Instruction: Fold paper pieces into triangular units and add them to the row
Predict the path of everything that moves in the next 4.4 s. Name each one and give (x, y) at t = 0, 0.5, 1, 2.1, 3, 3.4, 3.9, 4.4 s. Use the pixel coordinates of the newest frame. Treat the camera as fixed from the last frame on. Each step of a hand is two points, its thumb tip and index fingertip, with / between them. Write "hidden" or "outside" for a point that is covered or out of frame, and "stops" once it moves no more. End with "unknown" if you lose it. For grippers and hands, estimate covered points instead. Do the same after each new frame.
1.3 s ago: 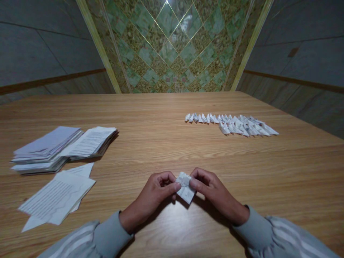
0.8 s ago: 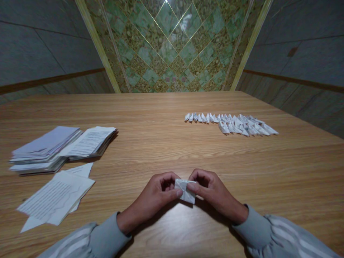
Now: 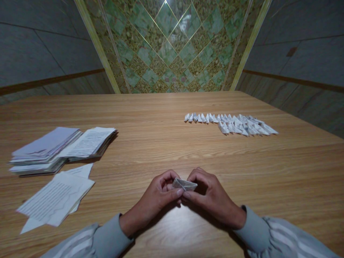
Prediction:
small folded paper boat: (184, 186) (184, 187) (182, 184) (184, 185) (184, 186) (184, 189) (185, 186) (184, 176)
left hand: (186, 191)/(179, 188) (180, 190)/(178, 193) (179, 187)/(175, 191) (178, 185)/(181, 183) (182, 188)/(184, 190) (184, 189)/(183, 197) (180, 184)/(183, 189) (181, 182)/(183, 170)
right hand: (181, 191)/(189, 192) (188, 184)/(190, 190) (186, 187)/(190, 188) (187, 185)/(193, 184) (184, 185)/(188, 188) (184, 192)/(186, 193) (190, 178)/(196, 188) (193, 173)/(199, 183)

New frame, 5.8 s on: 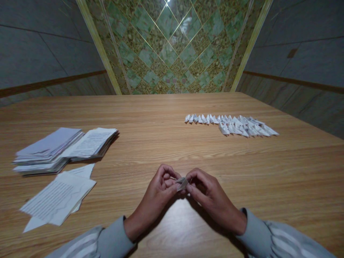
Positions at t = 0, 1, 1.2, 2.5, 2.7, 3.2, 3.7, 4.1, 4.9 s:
small folded paper boat: (182, 184) (184, 183) (184, 184) (183, 186) (183, 186) (184, 190) (185, 193) (187, 197) (185, 193)
left hand: (184, 182)/(177, 178) (186, 190)/(181, 179) (184, 187)/(181, 178) (187, 187)/(184, 188) (190, 195)/(185, 187) (189, 195)/(182, 196) (190, 197)/(188, 205) (186, 187)/(184, 196) (185, 187)/(184, 194)
right hand: (186, 186)/(184, 188) (186, 186)/(185, 182) (190, 183)/(184, 179) (185, 184)/(186, 189) (185, 183)/(187, 189) (186, 182)/(190, 193) (185, 185)/(189, 194) (184, 183)/(189, 192) (185, 185)/(187, 191)

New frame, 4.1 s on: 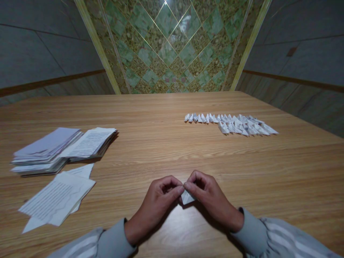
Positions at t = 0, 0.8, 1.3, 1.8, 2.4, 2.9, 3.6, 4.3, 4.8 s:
small folded paper boat: (187, 196) (184, 193) (183, 186) (185, 190) (186, 191) (183, 190) (183, 194) (185, 194) (183, 192)
left hand: (186, 186)/(184, 195) (185, 187)/(184, 194) (183, 184)/(179, 187) (185, 187)/(182, 191) (187, 188)/(185, 188) (183, 186)/(182, 193) stops

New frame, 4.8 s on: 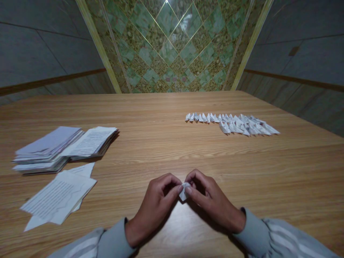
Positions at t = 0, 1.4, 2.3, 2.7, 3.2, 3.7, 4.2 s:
small folded paper boat: (184, 192) (186, 194) (186, 195) (183, 176) (185, 189) (185, 181) (184, 183)
left hand: (184, 185)/(184, 195) (185, 185)/(185, 196) (186, 185)/(184, 193) (169, 170)/(167, 175) (171, 177)/(168, 183) (177, 177)/(171, 176) (187, 186)/(182, 182)
right hand: (185, 186)/(187, 190) (185, 186)/(187, 191) (186, 185)/(186, 192) (199, 172)/(198, 173) (183, 196)/(185, 181) (192, 179)/(188, 179) (188, 184)/(186, 182)

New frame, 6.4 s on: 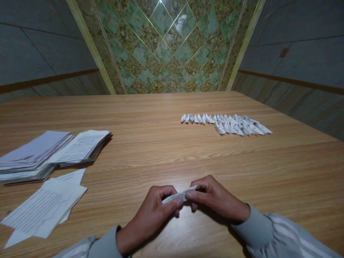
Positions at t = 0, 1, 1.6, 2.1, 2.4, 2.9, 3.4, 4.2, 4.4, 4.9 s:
small folded paper boat: (180, 196) (183, 190) (180, 184) (212, 132) (214, 129) stops
left hand: (184, 199)/(180, 212) (178, 185)/(178, 200) (170, 177)/(169, 186) (173, 177)/(176, 179) (173, 177)/(177, 181) (173, 179)/(177, 184) stops
right hand: (185, 193)/(192, 208) (188, 187)/(192, 197) (192, 180)/(195, 190) (218, 134)/(218, 138) (217, 134)/(221, 132) unknown

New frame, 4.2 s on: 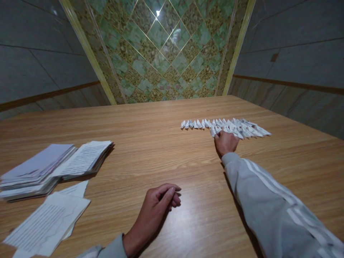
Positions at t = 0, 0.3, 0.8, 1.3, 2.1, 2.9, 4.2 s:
printed paper sheet: (83, 158) (83, 158) (83, 158) (83, 158) (71, 155) (186, 210) (188, 190)
right hand: (217, 135)/(218, 136) (217, 134)/(218, 136) (213, 132)/(213, 134) (205, 142)/(208, 145) (205, 144)/(203, 146) (189, 204)/(184, 203) (197, 192)/(204, 195)

